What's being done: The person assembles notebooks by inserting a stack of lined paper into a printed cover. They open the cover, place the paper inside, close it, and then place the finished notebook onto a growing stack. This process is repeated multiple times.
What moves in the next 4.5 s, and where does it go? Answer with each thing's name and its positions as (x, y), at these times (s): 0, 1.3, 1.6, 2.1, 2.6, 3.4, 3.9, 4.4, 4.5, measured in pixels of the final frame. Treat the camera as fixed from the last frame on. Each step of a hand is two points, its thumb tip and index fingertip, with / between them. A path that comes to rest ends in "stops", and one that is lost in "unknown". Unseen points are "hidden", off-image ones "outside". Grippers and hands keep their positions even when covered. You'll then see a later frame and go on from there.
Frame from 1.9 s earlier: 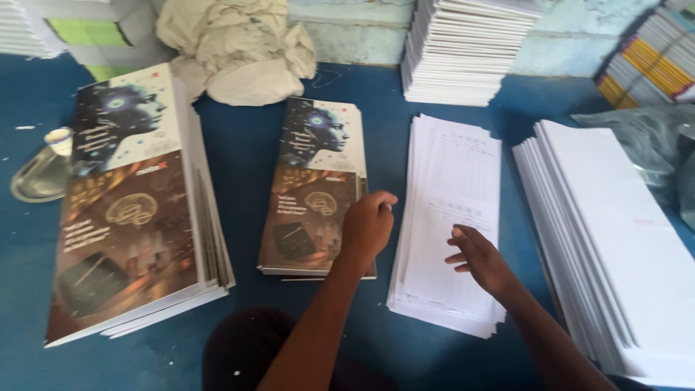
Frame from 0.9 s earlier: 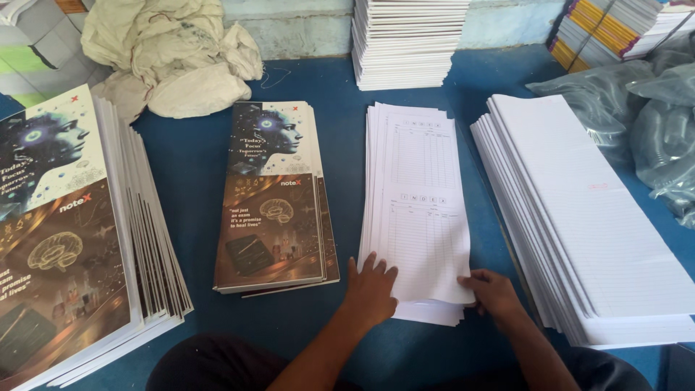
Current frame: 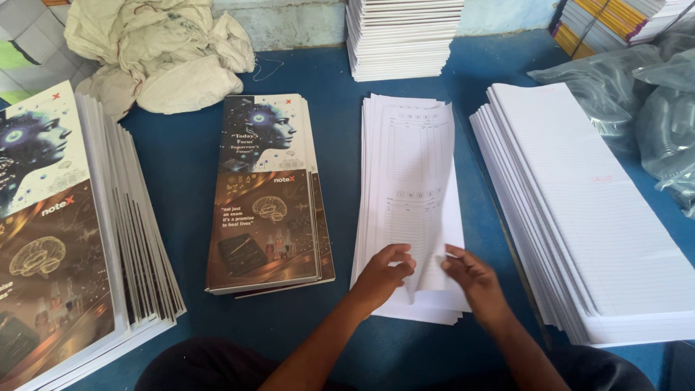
folded white index sheet: (418, 198) (394, 199) (389, 197) (392, 200) (394, 202) stops
left hand: (415, 263)/(410, 248) (342, 240)/(342, 240) (317, 246)/(312, 244) (303, 260)/(298, 254) (302, 262)/(296, 255) (319, 234)/(315, 216) (337, 238)/(335, 223) (368, 257)/(370, 243) (379, 264)/(380, 251)
right hand: (443, 263)/(437, 254) (427, 283)/(434, 257) (431, 280)/(439, 254) (448, 280)/(449, 256) (449, 281)/(452, 270) (491, 240)/(501, 221) (544, 235)/(564, 223) (545, 237)/(559, 221) (536, 236)/(551, 220)

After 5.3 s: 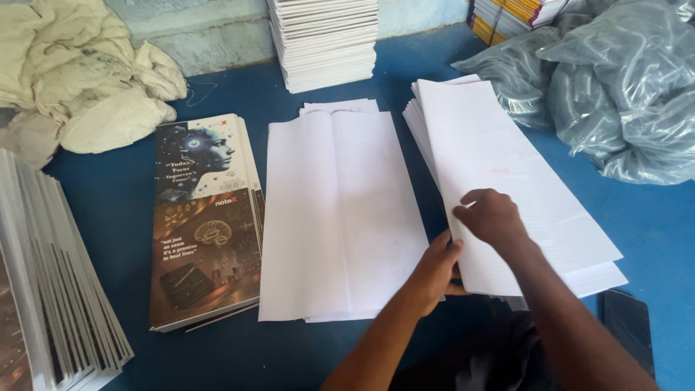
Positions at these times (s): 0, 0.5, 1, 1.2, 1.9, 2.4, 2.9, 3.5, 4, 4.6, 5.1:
folded white index sheet: (340, 212) (340, 212) (340, 212) (340, 212) (340, 212) (328, 215) (323, 218) (312, 215) (337, 208) (366, 213) (358, 214)
bundle of lined paper: (500, 182) (496, 182) (483, 184) (484, 184) (449, 186) (413, 192) (412, 210) (394, 204) (400, 207) hidden hidden
left hand: (458, 238)/(456, 231) (470, 249)/(461, 234) (447, 251)/(445, 242) (443, 254)/(440, 243) (335, 243)/(327, 237) (278, 278)/(254, 255) (280, 260)/(281, 249) (301, 259)/(305, 232) (357, 269)/(356, 239) (324, 248)/(313, 244) (314, 229)/(328, 226)
right hand: (455, 212)/(465, 205) (492, 211)/(530, 217) (503, 212)/(526, 225) (506, 210)/(513, 220) (473, 211)/(478, 198) (438, 226)/(442, 212) (438, 240)/(442, 227) (423, 228)/(428, 213) (416, 234)/(419, 220) (417, 244)/(413, 229) (410, 254)/(405, 238)

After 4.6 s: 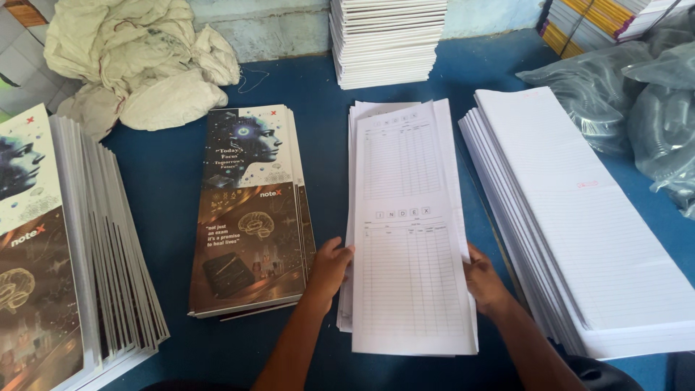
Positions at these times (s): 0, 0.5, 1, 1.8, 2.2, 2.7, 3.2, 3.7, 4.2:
left hand: (351, 248)/(339, 242) (343, 227)/(357, 226) (348, 226)/(363, 225) (353, 225)/(364, 227) (376, 228)/(378, 224) (374, 242)/(373, 236) (374, 238)/(374, 236) (371, 237)/(372, 233) (371, 245)/(375, 249)
right hand: (447, 256)/(445, 240) (439, 265)/(435, 248) (437, 260)/(434, 241) (439, 261)/(432, 250) (440, 262)/(435, 252) (437, 264)/(435, 248) (477, 241)/(453, 251) (458, 247)/(440, 258) (430, 267)/(437, 260)

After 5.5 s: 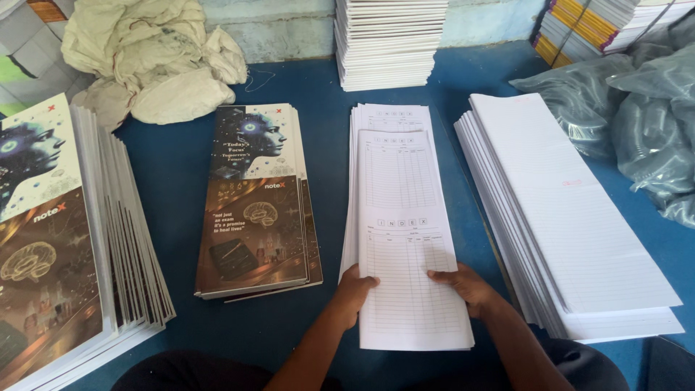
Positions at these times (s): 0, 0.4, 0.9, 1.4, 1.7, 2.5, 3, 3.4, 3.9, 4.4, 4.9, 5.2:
folded white index sheet: (406, 231) (407, 232) (410, 223) (409, 221) (409, 222) (413, 216) (444, 207) (485, 187) (505, 164) (468, 181) (444, 203) (447, 204)
printed noteX notebook cover: (253, 192) (253, 192) (253, 192) (254, 194) (262, 197) (302, 167) (358, 182) (360, 193) (361, 195) (359, 193) (369, 200) (381, 205)
left hand: (377, 279)/(379, 269) (377, 281)/(380, 273) (343, 255)/(341, 251) (317, 264)/(279, 241) (314, 263)/(296, 256) (279, 217)/(284, 217) (342, 236)/(341, 233) (361, 240)/(358, 247) (371, 240)/(374, 253) (384, 242)/(384, 252) (411, 262)/(407, 270) (442, 288)/(421, 289)
right hand: (425, 271)/(434, 266) (430, 274)/(437, 262) (435, 269)/(440, 253) (433, 267)/(438, 251) (433, 267)/(437, 252) (436, 265)/(440, 249) (467, 255)/(470, 241) (507, 236)/(511, 221) (526, 215)/(531, 202) (491, 222)/(496, 205) (452, 249)/(456, 233) (443, 253)/(446, 241)

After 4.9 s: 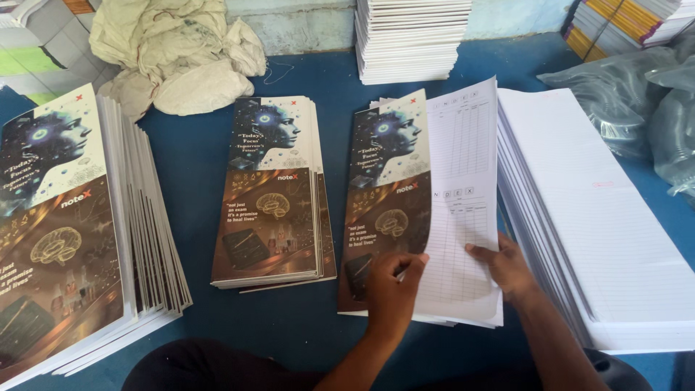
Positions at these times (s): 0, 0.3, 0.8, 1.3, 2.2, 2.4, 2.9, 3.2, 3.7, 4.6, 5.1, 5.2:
printed noteX notebook cover: (387, 195) (398, 202) (391, 201) (393, 210) (418, 208) (420, 207) (421, 205) (424, 203) (426, 203) (419, 215) stops
left hand: (426, 260)/(421, 268) (457, 288)/(435, 287) (351, 227)/(328, 218) (356, 235)/(341, 223) (361, 217)/(370, 208) (362, 215)/(370, 207) (363, 215)/(372, 206) (368, 215)/(376, 204) (370, 215)/(377, 204) (377, 234)/(380, 217) (377, 239)/(378, 229) (378, 239)/(379, 230)
right hand: (468, 248)/(473, 232) (459, 252)/(462, 240) (456, 254)/(459, 240) (453, 258)/(453, 244) (459, 254)/(453, 241) (455, 262)/(451, 241) (458, 255)/(455, 242) (457, 259)/(461, 248) (454, 265)/(461, 241) (446, 265)/(451, 248) (453, 270)/(457, 253) (458, 266)/(457, 256)

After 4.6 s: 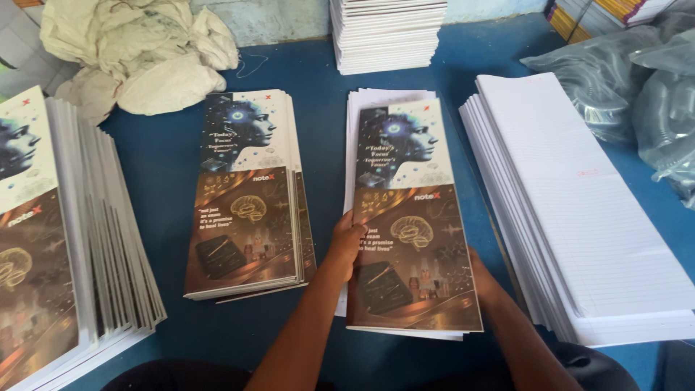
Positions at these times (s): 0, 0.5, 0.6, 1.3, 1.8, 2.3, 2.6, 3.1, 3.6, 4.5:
printed noteX notebook cover: (407, 206) (407, 210) (408, 209) (411, 214) (404, 197) (346, 162) (293, 153) (180, 156) (111, 199) (106, 219)
left hand: (366, 227)/(368, 209) (366, 232)/(367, 221) (367, 232)/(368, 223) (370, 233)/(371, 219) (360, 212)/(356, 200) (300, 172)/(304, 170) (244, 179)/(254, 169) (131, 200)/(141, 185) (65, 241)/(77, 229) (61, 254)/(69, 254)
right hand: (436, 255)/(440, 238) (443, 259)/(447, 242) (447, 256)/(447, 245) (439, 259)/(444, 251) (432, 245)/(435, 236) (385, 207)/(388, 195) (337, 194)/(341, 183) (240, 196)/(248, 183) (169, 231)/(176, 206) (179, 274)/(180, 239)

